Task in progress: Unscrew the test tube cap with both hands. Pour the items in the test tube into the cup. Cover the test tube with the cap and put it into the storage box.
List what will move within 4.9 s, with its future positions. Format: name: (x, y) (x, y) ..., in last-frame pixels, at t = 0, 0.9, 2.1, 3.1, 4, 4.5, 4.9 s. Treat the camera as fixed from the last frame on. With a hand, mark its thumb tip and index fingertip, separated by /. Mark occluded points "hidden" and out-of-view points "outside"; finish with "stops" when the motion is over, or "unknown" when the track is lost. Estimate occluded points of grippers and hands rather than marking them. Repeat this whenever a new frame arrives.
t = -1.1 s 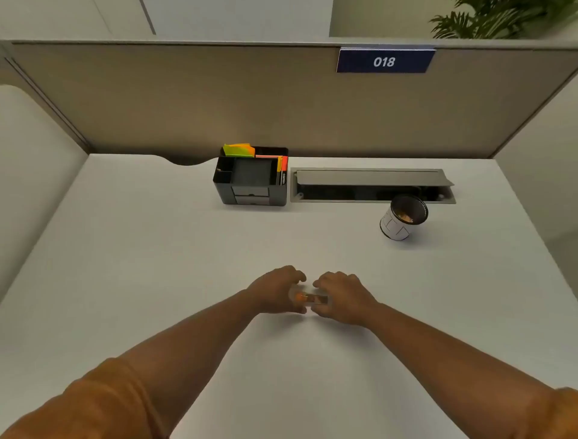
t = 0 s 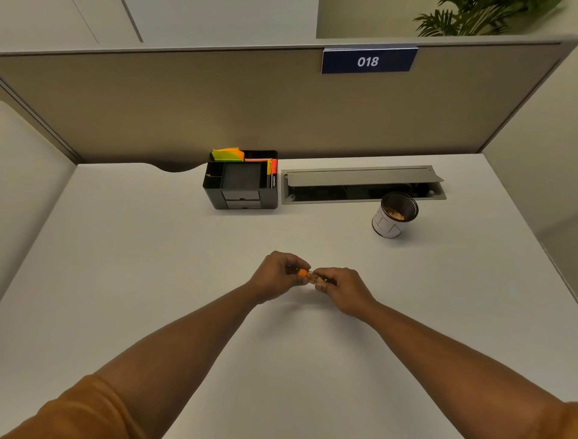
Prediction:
clear test tube: (315, 278) (316, 276) (398, 212) (410, 198) (358, 233) (316, 259) (312, 264)
orange test tube cap: (303, 273) (304, 271) (316, 260) (324, 247) (326, 232) (298, 260) (295, 262)
left hand: (307, 281)/(308, 269) (308, 282)/(307, 268) (320, 266)/(318, 257) (326, 251)/(324, 245) (326, 238)/(324, 227) (296, 263)/(297, 254) (288, 261)/(292, 258)
right hand: (317, 285)/(312, 276) (319, 284)/(314, 278) (398, 219)/(403, 211) (404, 201)/(409, 194) (365, 236)/(369, 225) (327, 265)/(327, 253) (322, 275)/(322, 260)

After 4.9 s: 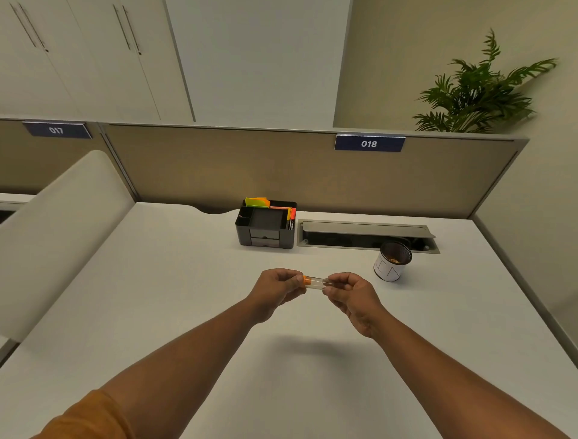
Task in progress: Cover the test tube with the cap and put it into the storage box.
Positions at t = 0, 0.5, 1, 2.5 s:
clear test tube: (320, 283) (319, 278) (318, 278) (265, 221)
orange test tube cap: (306, 281) (306, 275) (307, 275) (254, 219)
left hand: (300, 278)/(304, 278) (301, 274)/(304, 270) (302, 275)/(304, 273) (261, 270)/(264, 265)
right hand: (327, 292)/(328, 281) (328, 281)/(326, 277) (324, 282)/(323, 279) (274, 224)/(270, 218)

